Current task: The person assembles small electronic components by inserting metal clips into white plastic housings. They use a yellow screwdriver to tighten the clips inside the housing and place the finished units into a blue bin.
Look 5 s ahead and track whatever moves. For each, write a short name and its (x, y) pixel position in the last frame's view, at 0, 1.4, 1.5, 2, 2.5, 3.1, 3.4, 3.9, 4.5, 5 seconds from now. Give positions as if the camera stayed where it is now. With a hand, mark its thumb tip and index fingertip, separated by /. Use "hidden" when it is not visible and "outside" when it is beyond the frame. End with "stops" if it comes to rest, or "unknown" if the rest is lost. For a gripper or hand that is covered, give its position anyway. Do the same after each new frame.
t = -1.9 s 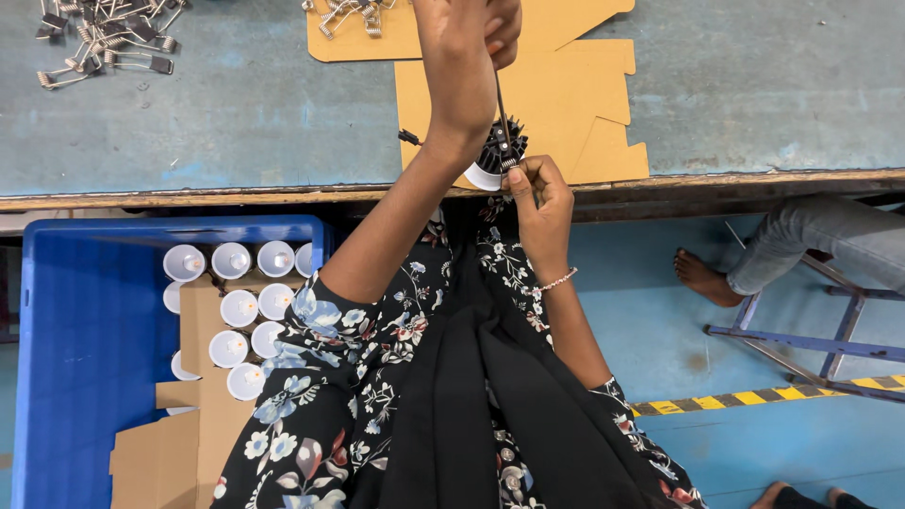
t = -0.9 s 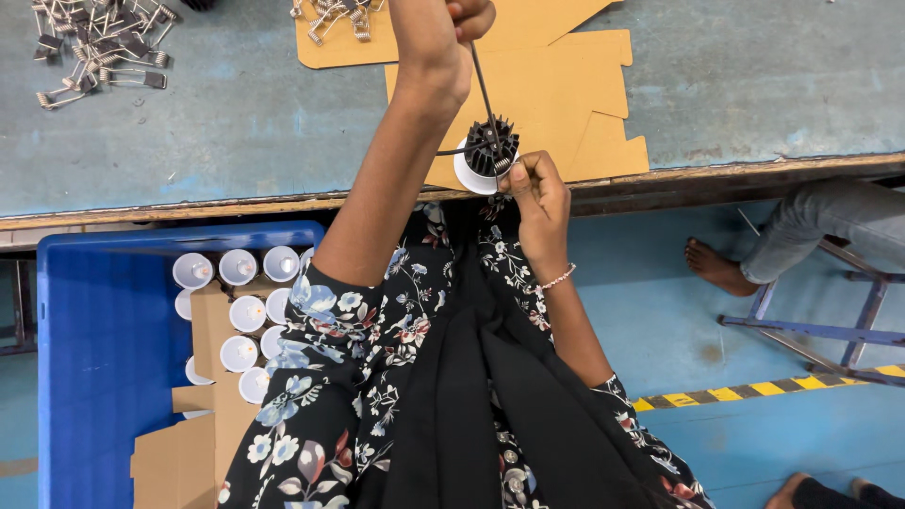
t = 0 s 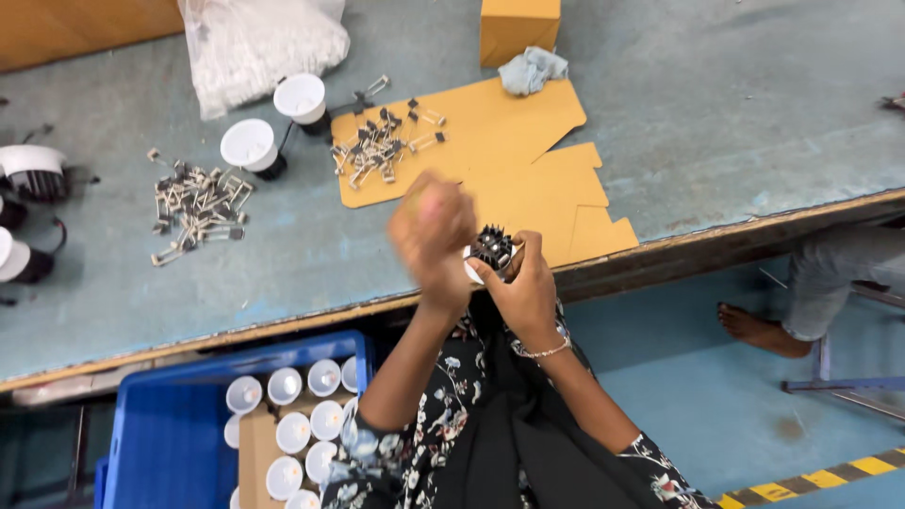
white light housing with black heat sink and wire: (489, 254) (496, 204) (498, 199) (495, 199) (493, 209) (497, 221) stops
metal spring clip: hidden hidden hidden hidden hidden (387, 299) (479, 334) (485, 341) (491, 349) (487, 360)
left hand: (426, 204)/(446, 212) (287, 287)/(276, 288) (296, 292)/(280, 289) (344, 250)/(328, 236) (387, 200)/(367, 194) (402, 295)/(400, 288) (475, 335)/(476, 324) (483, 339)/(484, 326) (482, 356)/(484, 343) (478, 340)/(481, 329)
right hand: (473, 264)/(515, 243) (505, 210)/(517, 167) (502, 209)/(516, 161) (501, 211)/(528, 164) (530, 219)/(509, 176) (550, 253)/(556, 235) (492, 339)/(488, 324) (489, 342)/(492, 337) (500, 342)/(503, 345) (491, 367)/(483, 349)

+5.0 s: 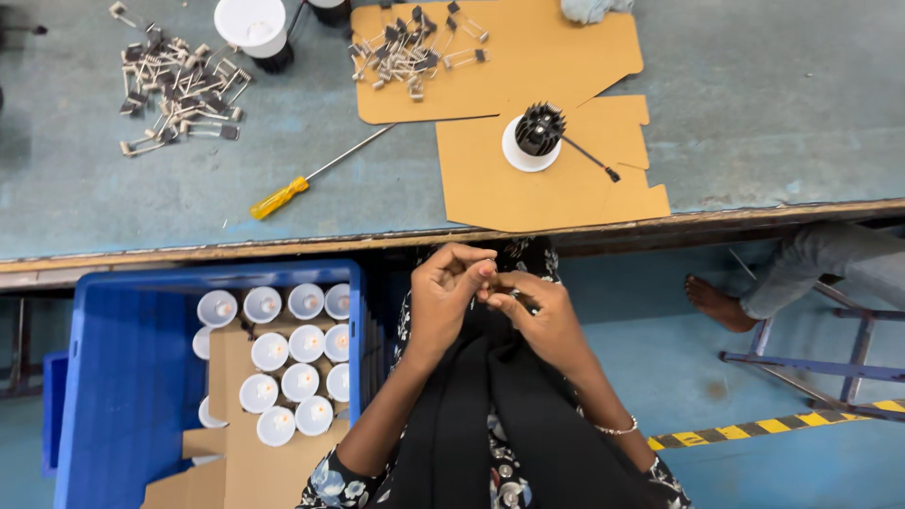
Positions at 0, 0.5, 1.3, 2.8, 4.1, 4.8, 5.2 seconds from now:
white light housing with black heat sink and wire: (534, 137) (534, 137) (543, 149) (551, 155) (549, 191) (551, 189) (528, 265)
metal spring clip: (492, 284) (567, 240) (566, 239) (587, 221) (530, 223) (550, 215) (531, 285)
left hand: (487, 262)/(490, 252) (550, 173)/(554, 78) (547, 151)/(573, 114) (547, 173)/(547, 131) (529, 206)/(535, 189) (533, 216)/(539, 198) (513, 289)/(518, 274)
right hand: (495, 292)/(489, 272) (557, 253)/(550, 234) (562, 249)/(552, 240) (578, 237)/(569, 225) (536, 228)/(530, 221) (553, 225)/(541, 178) (537, 295)/(522, 255)

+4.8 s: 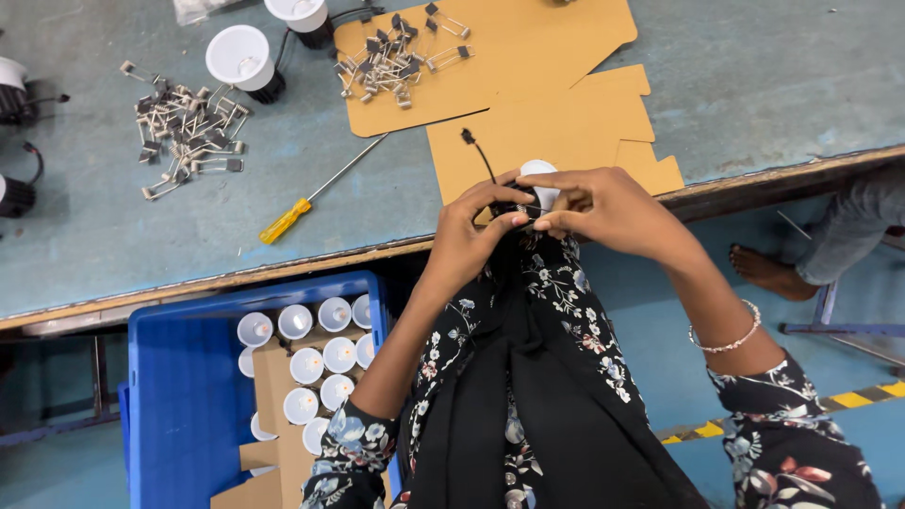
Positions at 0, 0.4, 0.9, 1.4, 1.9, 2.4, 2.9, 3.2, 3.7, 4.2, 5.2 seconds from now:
white light housing with black heat sink and wire: (526, 191) (522, 268) (510, 327) stops
metal spring clip: (537, 215) (532, 287) (518, 329) (508, 328) stops
left hand: (520, 218)/(524, 200) (513, 294)/(516, 278) (508, 335)/(509, 321) (502, 338)/(502, 323) stops
right hand: (541, 224)/(522, 179) (539, 296)/(519, 258) (521, 341)/(509, 317) (512, 337)/(507, 318) (510, 332)/(500, 316) (511, 332)/(507, 319) (515, 329)/(510, 318) (514, 333)/(517, 326) (513, 336)/(514, 325) (511, 330)/(504, 316) (512, 330)/(504, 318)

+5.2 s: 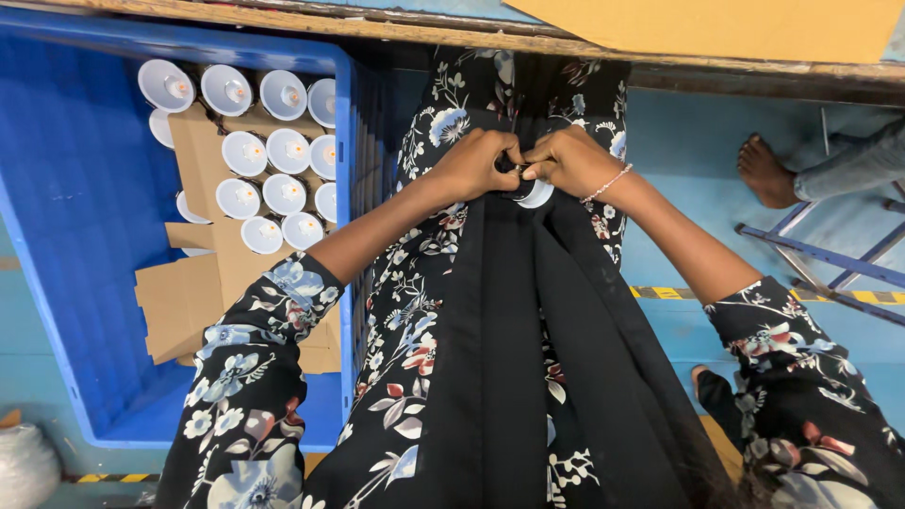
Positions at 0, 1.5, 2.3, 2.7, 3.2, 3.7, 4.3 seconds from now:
white light housing with black heat sink and wire: (523, 180) (528, 193) outside outside outside stops
metal spring clip: (522, 168) hidden outside (643, 1) outside outside (635, 0)
left hand: (513, 182)/(514, 164) (360, 16)/outside outside outside unknown
right hand: (528, 178)/(521, 161) (533, 209)/(544, 200) (633, 15)/(649, 22) (624, 18)/(637, 30) (621, 18)/(636, 30) (621, 16)/(630, 30) (616, 19)/(627, 31)

